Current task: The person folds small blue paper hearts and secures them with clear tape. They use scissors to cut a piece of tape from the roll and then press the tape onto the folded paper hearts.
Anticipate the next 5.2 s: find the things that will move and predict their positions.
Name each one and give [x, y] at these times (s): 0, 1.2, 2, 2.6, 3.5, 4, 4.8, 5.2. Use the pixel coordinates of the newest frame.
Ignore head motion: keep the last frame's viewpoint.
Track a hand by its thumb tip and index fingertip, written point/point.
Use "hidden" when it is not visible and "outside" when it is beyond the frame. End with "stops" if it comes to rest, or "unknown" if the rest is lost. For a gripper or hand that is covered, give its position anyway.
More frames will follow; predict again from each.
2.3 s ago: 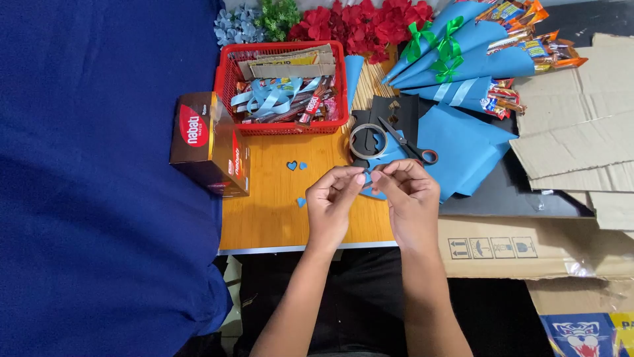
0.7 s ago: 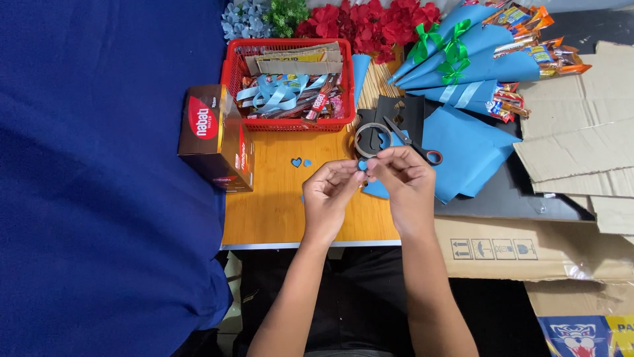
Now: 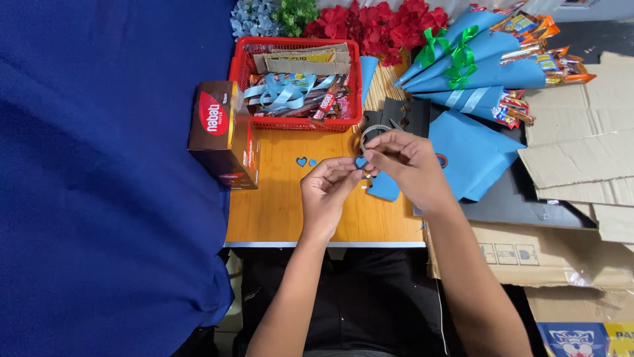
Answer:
blue-on-black layered paper heart: [361, 162] [316, 152] stops
small blue paper heart: [313, 163] [313, 163] [321, 160] [327, 158] [333, 158] [347, 162] [342, 159] [330, 158]
small black paper heart: hidden hidden hidden hidden hidden [357, 143] [342, 149] [332, 161]
left hand: [360, 174]/[352, 161] [302, 169]/[298, 146] [301, 169]/[297, 146] [324, 155]/[324, 148] [333, 160]/[332, 151] [344, 165]/[344, 155] [340, 165]/[337, 153] [328, 160]/[324, 152]
right hand: [365, 156]/[364, 150] [320, 151]/[317, 146] [316, 161]/[311, 158] [331, 154]/[324, 148] [352, 172]/[350, 164] [360, 151]/[361, 140] [348, 153]/[347, 147] [344, 184]/[339, 173]

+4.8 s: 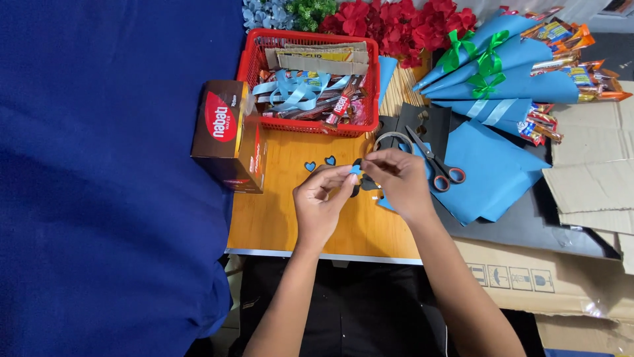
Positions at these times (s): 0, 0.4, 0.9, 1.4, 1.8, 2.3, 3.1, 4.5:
small blue paper heart: [356, 170] [341, 166] [340, 166] [333, 162] [337, 165] [350, 170] [360, 175] [368, 180]
small black paper heart: [359, 163] [346, 172] stops
black paper heart: hidden hidden [353, 191] [353, 192] [356, 187] [363, 167] [358, 171] [366, 183]
left hand: [355, 178]/[353, 166] [341, 171]/[338, 162] [337, 170]/[340, 158] [334, 168]/[335, 162] [336, 170]/[337, 166] [352, 172]/[353, 167] [358, 182]/[358, 173] [362, 183]/[360, 171]
right hand: [362, 164]/[362, 158] [355, 195]/[350, 183] [352, 191]/[349, 188] [353, 198]/[349, 190] [357, 192]/[353, 188] [361, 170]/[370, 163] [361, 181]/[365, 170] [371, 183]/[376, 176]

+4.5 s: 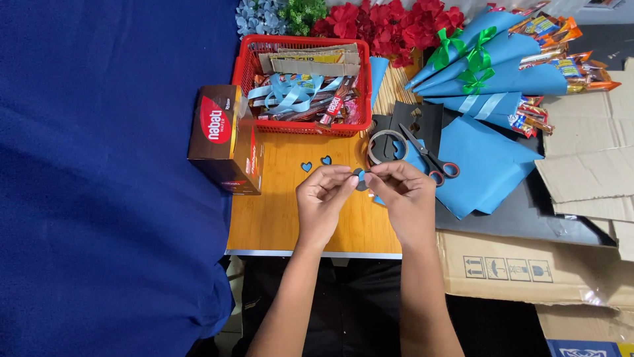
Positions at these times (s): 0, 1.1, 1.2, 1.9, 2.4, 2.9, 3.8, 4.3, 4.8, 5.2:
black paper heart: [360, 178] [358, 179] [359, 179] [356, 179] [355, 178] [352, 172] [333, 177] stops
left hand: [357, 179]/[354, 167] [355, 179]/[354, 170] [359, 180]/[356, 169] [355, 180]/[351, 172] [354, 180]/[349, 170] [349, 178]/[344, 167] [322, 181]/[330, 175] [314, 186]/[328, 169] [358, 183]/[358, 176] [371, 185]/[374, 184]

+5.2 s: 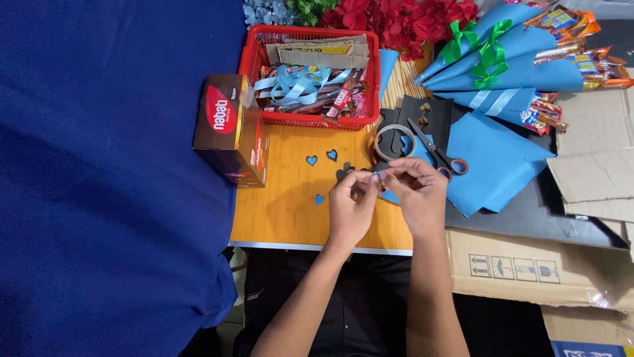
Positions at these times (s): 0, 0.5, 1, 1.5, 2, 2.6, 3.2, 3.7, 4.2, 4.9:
small blue paper heart: [375, 174] [378, 173] [360, 170] [356, 168] [363, 171] [381, 179] hidden hidden hidden [351, 171]
roll of tape: [394, 143] [394, 143] [394, 143] [396, 143] [409, 129] [435, 157] [420, 172] [395, 176] [388, 176] [396, 171]
left hand: [378, 180]/[380, 179] [376, 177]/[380, 180] [357, 172]/[362, 175] [355, 171]/[358, 174] [364, 177]/[365, 178] [383, 185]/[381, 182] [402, 200]/[399, 198] [393, 196]/[396, 198] [402, 202]/[402, 208] [346, 174]/[349, 176]
right hand: [382, 176]/[387, 164] [382, 180]/[385, 166] [413, 172]/[417, 161] [387, 163]/[388, 151] [407, 145]/[413, 136] [450, 152]/[461, 137] [442, 150]/[440, 141] [415, 194]/[416, 169] [407, 175]/[414, 157] [413, 171]/[418, 156]

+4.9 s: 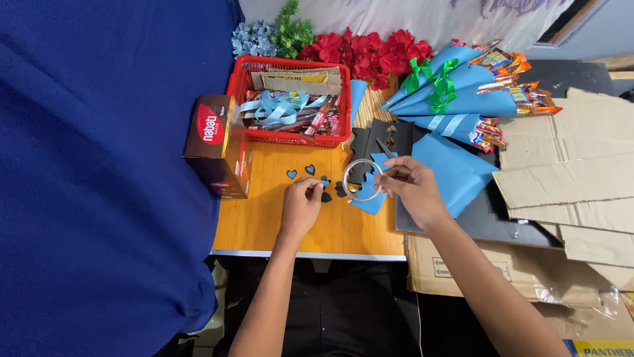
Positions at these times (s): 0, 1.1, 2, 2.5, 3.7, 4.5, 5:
roll of tape: [363, 179] [354, 199] [362, 198] [358, 198] [348, 197] stops
black and red scissors: [397, 165] [397, 165] [403, 171] [412, 163] [420, 172] [408, 173] [411, 177]
left hand: [321, 185]/[324, 187] [351, 189]/[359, 185] [348, 191]/[362, 181] [352, 187]/[364, 178] [353, 195]/[362, 190] [353, 200]/[365, 195] [357, 195]/[361, 200]
right hand: [378, 180]/[382, 168] [369, 189]/[371, 171] [415, 186]/[422, 170] [421, 180]/[429, 165] [379, 192]/[404, 168] [371, 192]/[395, 178] [374, 192]/[395, 176]

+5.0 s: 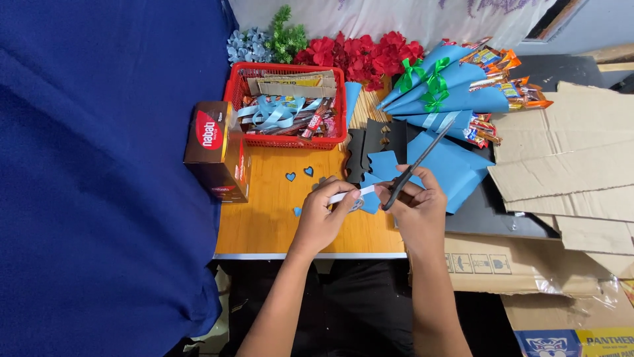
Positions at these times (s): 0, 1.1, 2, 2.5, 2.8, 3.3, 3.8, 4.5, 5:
black and red scissors: [409, 173] [368, 214] stops
right hand: [373, 189]/[394, 172] [349, 238]/[360, 226] [347, 238]/[356, 228] [346, 237]/[354, 228] [347, 238]/[355, 228] [349, 239]/[357, 231] stops

